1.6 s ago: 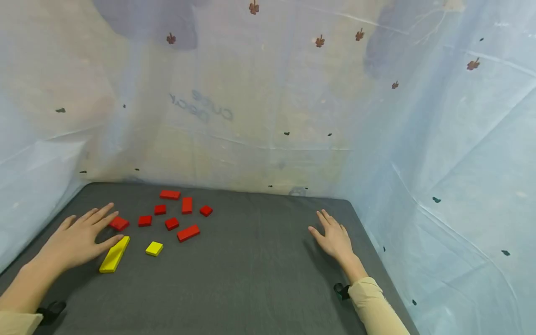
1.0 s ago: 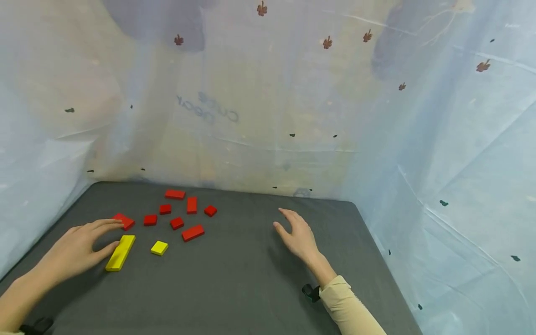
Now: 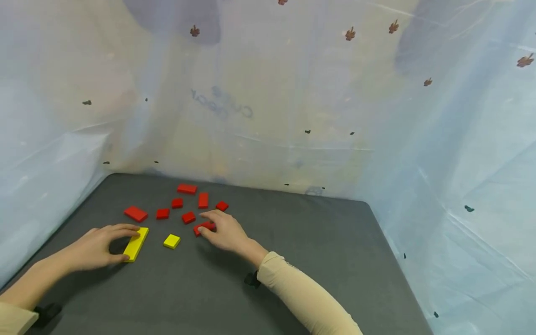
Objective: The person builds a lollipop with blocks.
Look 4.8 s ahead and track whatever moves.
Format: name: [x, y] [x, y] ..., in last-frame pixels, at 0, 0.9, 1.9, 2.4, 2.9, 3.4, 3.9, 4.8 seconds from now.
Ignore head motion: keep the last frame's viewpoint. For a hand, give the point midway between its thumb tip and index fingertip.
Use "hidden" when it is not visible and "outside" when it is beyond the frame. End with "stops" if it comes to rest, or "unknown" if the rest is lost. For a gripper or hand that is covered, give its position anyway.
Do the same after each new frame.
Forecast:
long yellow block: [137, 244] [137, 244] [139, 244] [169, 235] [218, 232] [253, 245] [255, 264] [254, 271]
small yellow square block: [172, 241] [171, 241] [178, 237] [216, 227] [261, 228] [275, 229] [267, 236] [258, 246]
left hand: [131, 250] [132, 252] [135, 254] [166, 247] [215, 243] [249, 255] [253, 275] [251, 282]
right hand: [194, 223] [167, 244] [175, 239] [212, 230] [257, 230] [271, 232] [264, 237] [254, 246]

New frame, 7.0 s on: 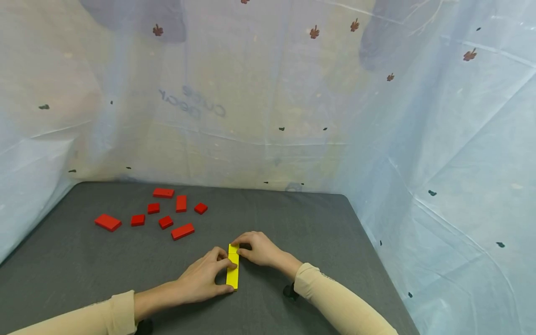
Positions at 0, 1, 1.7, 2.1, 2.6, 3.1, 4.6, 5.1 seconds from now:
red rectangular block: [183, 231] [183, 231] [183, 231] [183, 230] [185, 230] [204, 227] [234, 239] [234, 238]
left hand: [232, 282] [187, 230] [180, 235] [178, 236] [181, 235] [200, 232] [228, 244] [228, 244]
right hand: [230, 249] [232, 256] [229, 271] stops

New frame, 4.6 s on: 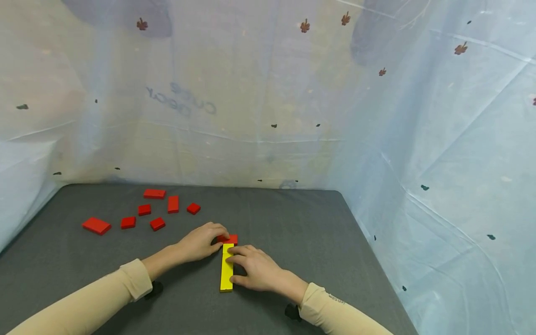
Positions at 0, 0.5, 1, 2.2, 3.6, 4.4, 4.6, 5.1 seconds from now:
small red square block: [193, 208] [193, 208] [193, 208] [193, 208] [202, 212] [221, 228] [222, 229] [224, 232]
left hand: [222, 245] [222, 245] [218, 240] [190, 211] [199, 213] [218, 230] stops

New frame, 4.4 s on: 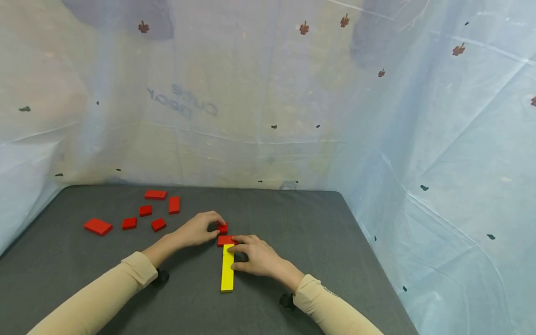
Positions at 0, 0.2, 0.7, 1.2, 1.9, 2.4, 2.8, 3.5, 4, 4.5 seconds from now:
small red square block: [158, 224] [158, 224] [158, 224] [158, 224] [158, 224] [158, 224] [158, 224] [160, 224] [161, 225] [178, 219]
left hand: [218, 230] [219, 233] [221, 233] [220, 234] [198, 217] [168, 214] [155, 222] [154, 226] [156, 227] [172, 221]

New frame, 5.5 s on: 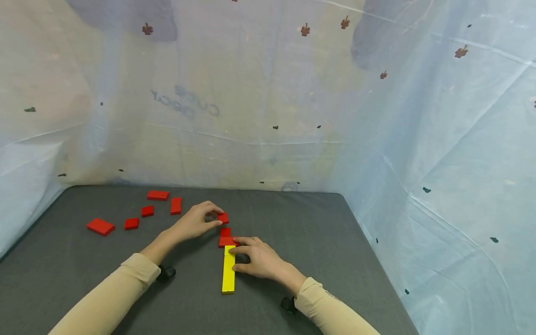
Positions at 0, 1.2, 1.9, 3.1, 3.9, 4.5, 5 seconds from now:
small red square block: [223, 218] [235, 230] stops
left hand: [218, 221] [232, 230] [232, 230] [232, 232] [203, 215] [177, 209] [174, 210]

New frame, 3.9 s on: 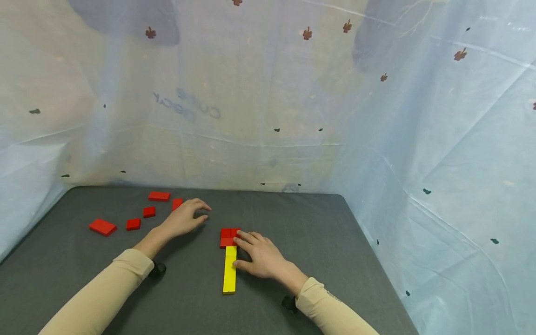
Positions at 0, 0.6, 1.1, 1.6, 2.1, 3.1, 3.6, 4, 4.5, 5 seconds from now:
red rectangular block: [177, 205] [177, 205] [177, 207] [177, 207] [188, 212] [213, 230] stops
left hand: [204, 215] [178, 210] [175, 211] [175, 211] [186, 216] [211, 235] [213, 236] [214, 236] [214, 236] [197, 221]

